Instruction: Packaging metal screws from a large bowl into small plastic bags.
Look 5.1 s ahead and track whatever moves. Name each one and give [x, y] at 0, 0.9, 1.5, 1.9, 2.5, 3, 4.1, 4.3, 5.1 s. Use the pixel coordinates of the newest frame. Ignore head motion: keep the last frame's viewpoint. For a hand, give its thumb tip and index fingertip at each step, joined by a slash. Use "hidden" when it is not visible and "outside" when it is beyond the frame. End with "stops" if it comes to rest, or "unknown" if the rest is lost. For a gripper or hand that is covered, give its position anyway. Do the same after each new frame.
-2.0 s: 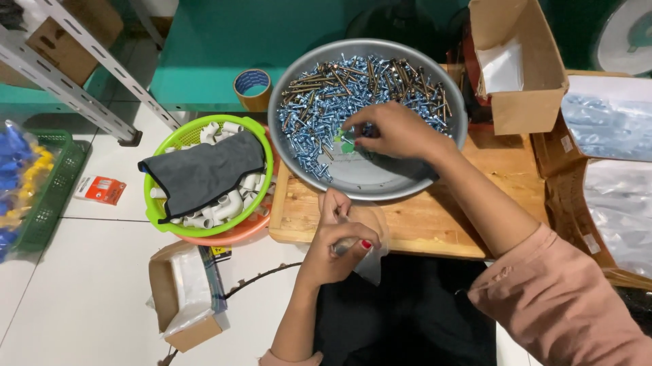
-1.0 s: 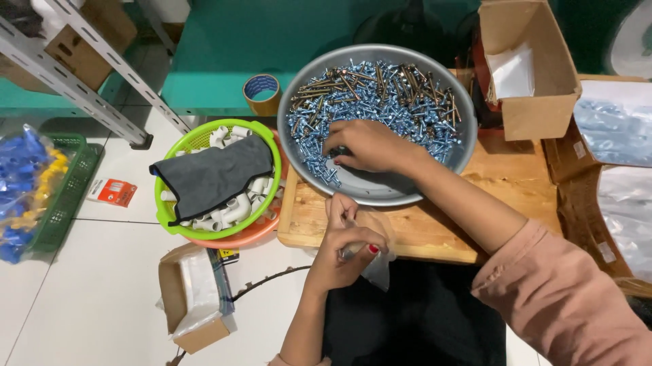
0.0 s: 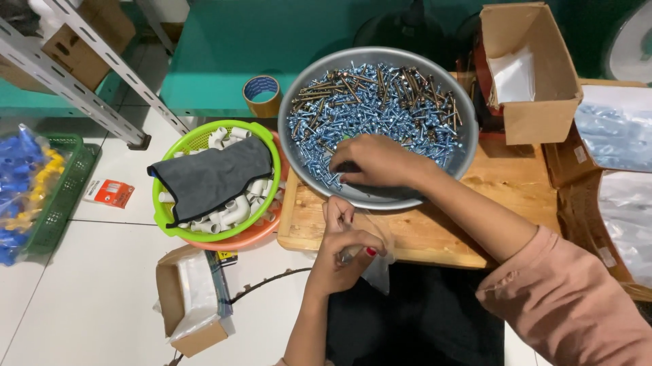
small blue metal screw: hidden [358, 194] [376, 236] hidden hidden hidden hidden hidden hidden
right hand: [344, 179]/[335, 173] [365, 195]/[364, 198] [382, 229]/[373, 236] [347, 182]/[340, 184] [386, 227]/[379, 228] [343, 180]/[330, 175] [333, 184]/[332, 176] [342, 185]/[347, 183] [334, 177]/[325, 169]

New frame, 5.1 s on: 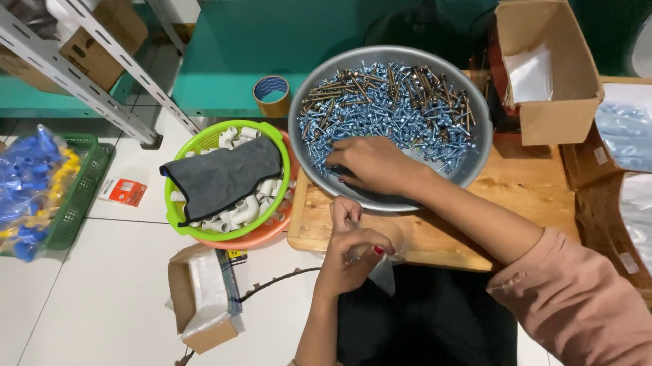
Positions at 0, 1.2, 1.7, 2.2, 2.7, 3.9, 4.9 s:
small clear plastic bag: [382, 258] [384, 258] [385, 259] [383, 261] [385, 260] [458, 251] [499, 207]
left hand: [387, 239]/[392, 248] [389, 242]/[395, 247] [386, 240]/[391, 250] [386, 242]/[392, 248] [386, 242]/[391, 248] [476, 250]/[486, 218] [495, 223]/[481, 185]
right hand: [343, 177]/[334, 169] [388, 225]/[383, 220] [348, 174]/[344, 169] [393, 241]/[381, 242] [350, 167]/[349, 165] [489, 247]/[469, 231] [502, 247]/[502, 227]

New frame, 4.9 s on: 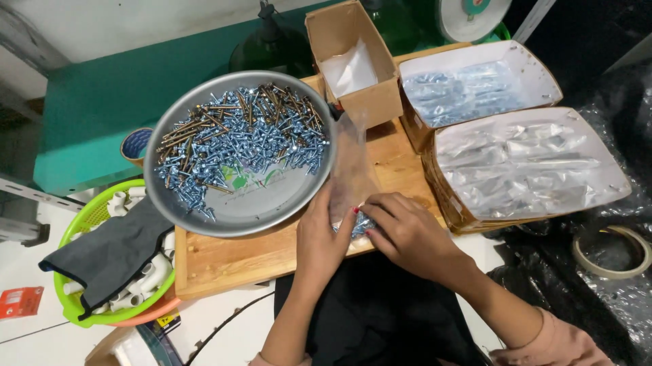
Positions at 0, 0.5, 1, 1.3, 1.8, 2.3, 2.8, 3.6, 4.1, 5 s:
small clear plastic bag: [354, 193] [357, 195] [359, 202] [363, 207] [359, 206] [356, 205] [355, 211] [353, 212] [351, 213] [357, 220]
left hand: [354, 209]/[335, 179] [357, 233]/[364, 204] [360, 258]/[360, 217] [360, 258]/[361, 232] [357, 239]/[353, 225] [351, 229]/[352, 219] [362, 254]/[349, 236] [348, 224]/[333, 236] [349, 247]/[344, 230] [342, 222]/[336, 231]
right hand: [366, 228]/[362, 210] [359, 244]/[366, 202] [375, 250]/[367, 218] [384, 244]/[373, 224] [385, 218]/[391, 225] [383, 212]/[368, 214] [375, 253]/[365, 233] [376, 219]/[371, 216] [372, 234]/[366, 219] [372, 232]/[368, 217]

